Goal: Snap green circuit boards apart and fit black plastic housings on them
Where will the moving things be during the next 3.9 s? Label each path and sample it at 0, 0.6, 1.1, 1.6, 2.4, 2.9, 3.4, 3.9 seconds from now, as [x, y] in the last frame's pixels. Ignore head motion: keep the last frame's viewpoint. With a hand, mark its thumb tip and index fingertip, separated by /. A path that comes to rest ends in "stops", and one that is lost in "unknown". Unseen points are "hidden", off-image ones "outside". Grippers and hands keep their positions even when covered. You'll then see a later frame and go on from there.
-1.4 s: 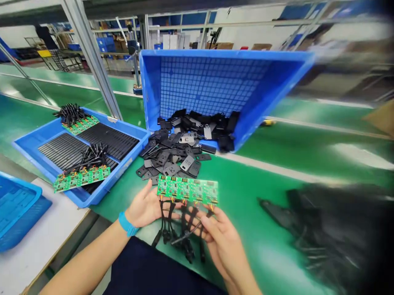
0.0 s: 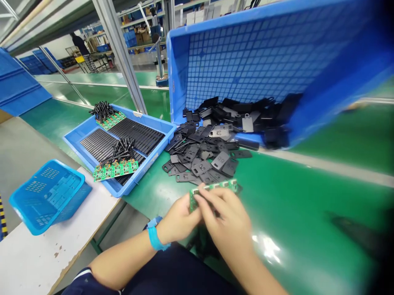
green circuit board strip with cables: [212, 194] [213, 192] [213, 193] [213, 194] [213, 198] [215, 198] [213, 199] [213, 202]
left hand: [209, 204]/[213, 189] [206, 203]/[211, 197] [206, 206]/[212, 195] [206, 208]/[211, 193] [205, 208]/[212, 201] [205, 212]/[213, 201] [203, 209]/[211, 206] [203, 212]/[210, 208]
right hand: [201, 199]/[196, 190] [204, 196]/[203, 204] [210, 193]/[209, 190] [212, 193]/[209, 194] [222, 191]/[222, 187] [227, 194]/[223, 196] [238, 196]/[236, 203] [238, 196]/[233, 195]

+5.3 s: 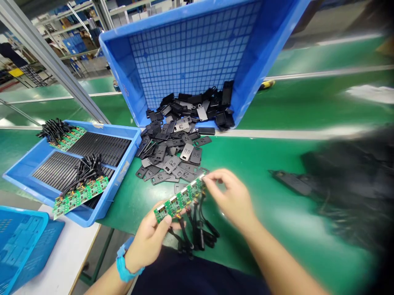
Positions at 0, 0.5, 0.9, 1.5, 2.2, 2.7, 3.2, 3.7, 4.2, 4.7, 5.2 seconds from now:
green circuit board strip with cables: [180, 199] [179, 192] [181, 194] [181, 190] hidden hidden hidden hidden hidden hidden hidden
small green circuit board with cable: hidden hidden hidden hidden [208, 183] [208, 183] [208, 183] [213, 180] [222, 175] [189, 182] [181, 185]
small green circuit board with cable: hidden hidden hidden hidden [143, 196] [147, 197] [149, 198] [150, 199] stops
small green circuit board with cable: hidden hidden hidden hidden [136, 198] [146, 192] [144, 193] [142, 194] stops
black plastic housing base: hidden hidden hidden hidden hidden hidden hidden hidden [180, 148] [183, 190] [176, 185]
left hand: [170, 215]/[177, 207] [165, 201]/[170, 192] [168, 200]/[175, 197] [176, 192]/[177, 189] [150, 195]/[154, 195] [154, 197]/[144, 197] unknown
right hand: [207, 178]/[206, 181] [237, 214]/[242, 223] [212, 192]/[209, 184] [188, 187]/[185, 192] [176, 203]/[177, 200] [178, 202]/[177, 199] [193, 206]/[197, 203] [218, 198]/[227, 207] [224, 196]/[222, 201] [203, 200]/[203, 205] [194, 203]/[193, 208]

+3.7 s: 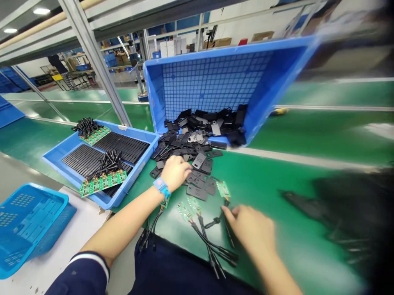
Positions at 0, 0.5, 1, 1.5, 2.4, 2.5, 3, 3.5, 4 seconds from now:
small green circuit board with cable: [223, 189] [233, 184] [203, 184] [195, 185] [194, 187] [193, 187] [192, 192] [193, 187] hidden
black plastic housing base: hidden [196, 155] [197, 189] [192, 184] [194, 186] [193, 185] [191, 191] [193, 188] [210, 195]
left hand: [190, 172]/[187, 169] [194, 161]/[191, 161] [199, 191]/[196, 175] [191, 180]/[192, 171] [195, 180]/[195, 177] [195, 181]/[194, 178] [195, 187]/[194, 182] [195, 187]/[198, 190] [214, 195]/[218, 195]
right hand: [227, 207]/[235, 217] [234, 203]/[232, 209] [215, 200]/[214, 205] [206, 201]/[204, 207] [204, 199]/[202, 207] [203, 200]/[202, 206] [200, 201]/[199, 208] [215, 192]/[210, 176] [216, 210]/[217, 193]

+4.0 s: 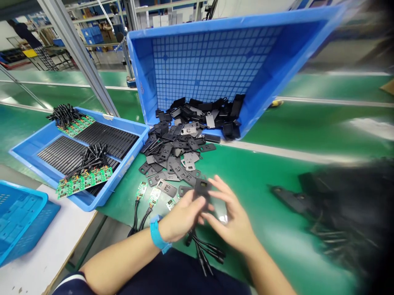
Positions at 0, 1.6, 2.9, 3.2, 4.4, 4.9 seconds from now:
small green circuit board with cable: hidden [185, 204] [194, 191] [193, 190] [182, 178] hidden
black plastic housing base: hidden hidden [195, 190] [193, 189] [186, 179] hidden
black plastic housing cover: hidden hidden [203, 176] [203, 176] [215, 183] [226, 199]
left hand: [204, 196]/[209, 194] [209, 146]/[208, 142] [196, 184]/[195, 180] [195, 185]/[195, 181] [192, 181]/[191, 179] unknown
right hand: [206, 210]/[208, 193] [190, 214]/[192, 215] [199, 205]/[207, 205] [199, 205]/[199, 210] [203, 192]/[212, 173] [207, 205]/[217, 181]

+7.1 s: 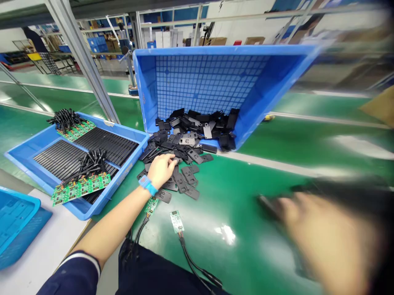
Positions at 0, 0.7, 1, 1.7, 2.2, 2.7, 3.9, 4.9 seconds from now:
small green circuit board with cable: [177, 220] [213, 203] [225, 202] [203, 196] [199, 197] [199, 196] [185, 199] [187, 195]
black plastic housing base: hidden hidden [185, 152] [194, 195] [198, 197] [198, 196] [183, 199] [186, 199]
left hand: [178, 161]/[177, 156] [192, 162]/[191, 163] [190, 154]/[188, 154] [184, 175]/[204, 182] [187, 181]/[205, 187] [184, 180]/[199, 182] [190, 196]/[190, 191] [187, 198]/[192, 196]

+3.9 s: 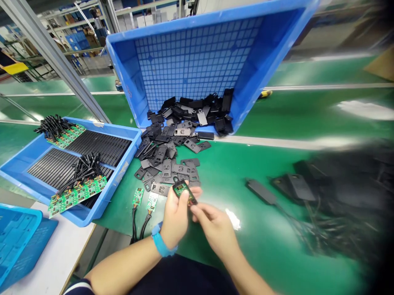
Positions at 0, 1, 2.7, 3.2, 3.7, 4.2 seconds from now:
small green circuit board with cable: [152, 200] [152, 200] [152, 200] [152, 200] [152, 202] [164, 211]
black plastic housing base: [183, 192] [186, 192] [259, 186] [262, 174] stops
black plastic housing cover: hidden [192, 192] [259, 185] [262, 173] stops
left hand: [187, 189]/[188, 183] [185, 191]/[190, 189] [187, 145]/[187, 138] [181, 145]/[183, 141] [181, 146]/[178, 141] [172, 137]/[171, 133]
right hand: [192, 204]/[192, 217] [197, 191]/[188, 177] [258, 175]/[261, 171] [139, 226]/[139, 210] [148, 237]/[146, 221] [161, 232]/[167, 238]

